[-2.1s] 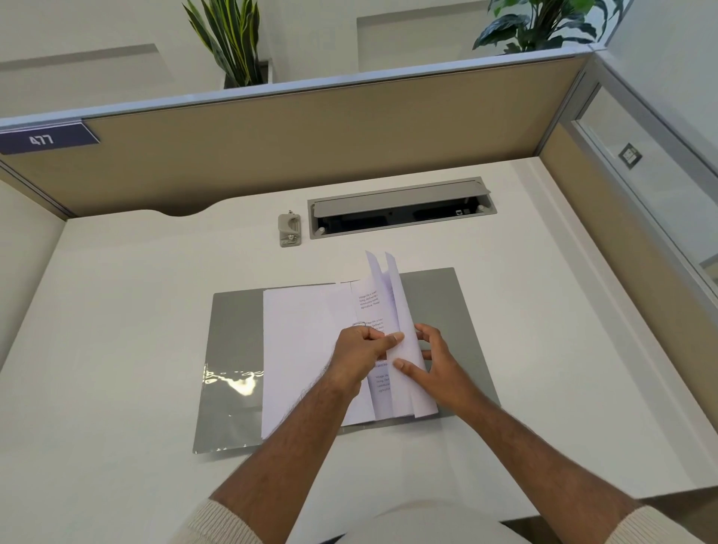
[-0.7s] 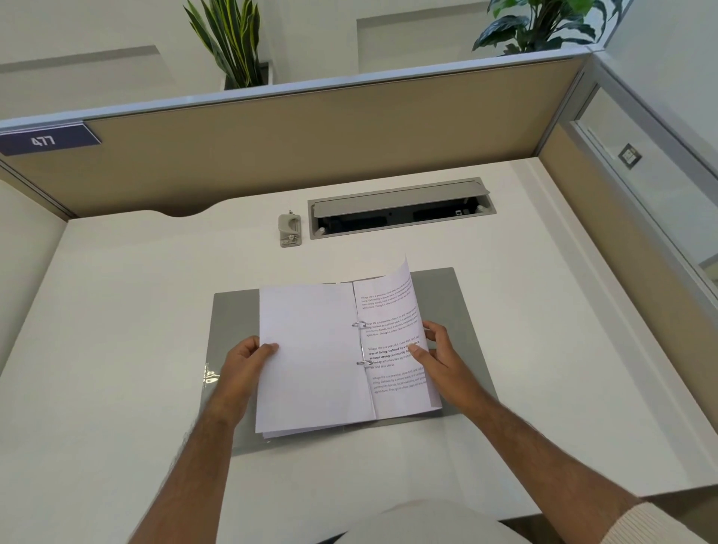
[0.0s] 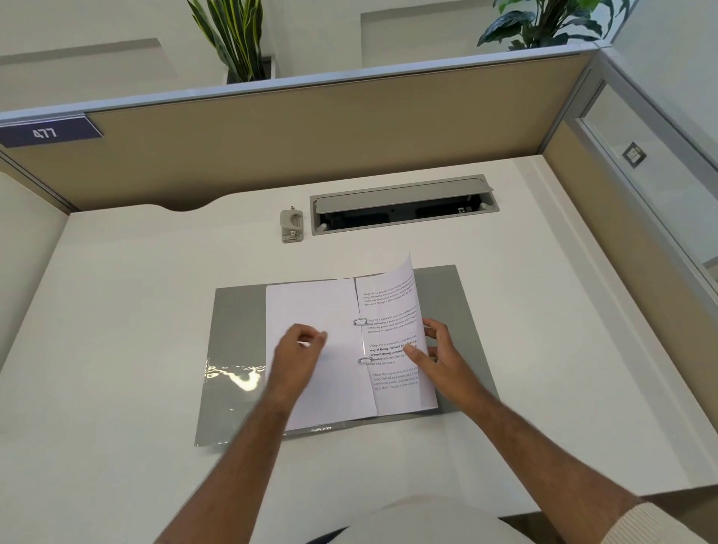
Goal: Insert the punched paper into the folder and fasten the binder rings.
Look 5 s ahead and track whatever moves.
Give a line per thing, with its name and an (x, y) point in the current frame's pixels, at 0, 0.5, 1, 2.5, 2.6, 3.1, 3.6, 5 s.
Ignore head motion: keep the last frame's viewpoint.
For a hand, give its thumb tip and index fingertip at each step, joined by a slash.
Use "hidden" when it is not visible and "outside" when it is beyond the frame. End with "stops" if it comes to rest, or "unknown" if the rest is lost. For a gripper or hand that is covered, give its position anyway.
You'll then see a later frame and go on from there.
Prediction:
punched white paper sheets: (349, 350) (352, 349) (347, 346) (317, 355) (317, 355) (317, 355) (321, 354) (360, 336)
left hand: (327, 334)/(323, 339) (410, 340)/(411, 346) (384, 325)/(384, 334) (275, 369)/(261, 363) (284, 368)/(263, 360) (299, 364)/(267, 354) (305, 361)/(270, 351) (367, 329)/(358, 324)
right hand: (405, 347)/(420, 322) (395, 359)/(415, 323) (409, 345)/(412, 325) (398, 364)/(406, 335) (395, 369)/(403, 339) (371, 373)/(375, 338) (362, 378)/(367, 335) (395, 353)/(395, 330)

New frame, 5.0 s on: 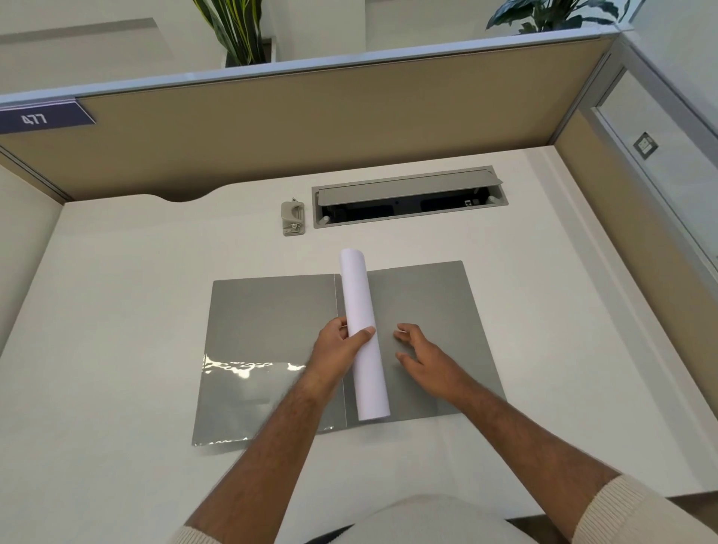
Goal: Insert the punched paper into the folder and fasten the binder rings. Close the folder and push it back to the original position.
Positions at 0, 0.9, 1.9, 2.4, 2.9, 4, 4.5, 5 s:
grey ring binder folder: (346, 351) (346, 351) (352, 358) (354, 365) (421, 367) (449, 344) (451, 342) (479, 309)
punched white paper sheets: (363, 334) (410, 339) (419, 338) (419, 338) (419, 338) hidden hidden hidden
left hand: (372, 328)/(362, 323) (397, 343)/(386, 326) (238, 353)/(212, 360) (214, 338)/(212, 342) (329, 313)/(342, 311) (431, 400)/(410, 358) (397, 361)/(365, 353) (421, 335)/(391, 327)
right hand: (400, 353)/(399, 328) (446, 321)/(435, 319) (471, 353)/(491, 334) (470, 350)/(491, 334) (474, 350)/(492, 336) (487, 360)/(487, 345) (490, 358)/(492, 348) (515, 330)/(515, 318)

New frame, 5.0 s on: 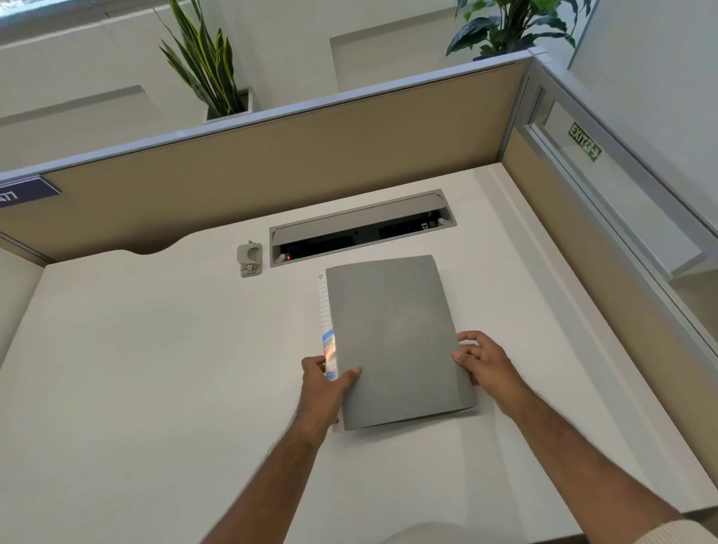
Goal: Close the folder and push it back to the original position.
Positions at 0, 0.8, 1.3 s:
grey ring binder folder: (395, 340) (482, 287) (481, 274)
left hand: (359, 368)/(332, 361) (448, 318)/(423, 305) (451, 304)/(427, 291)
right hand: (459, 353)/(459, 341) (540, 297)/(537, 285) (542, 284)/(541, 275)

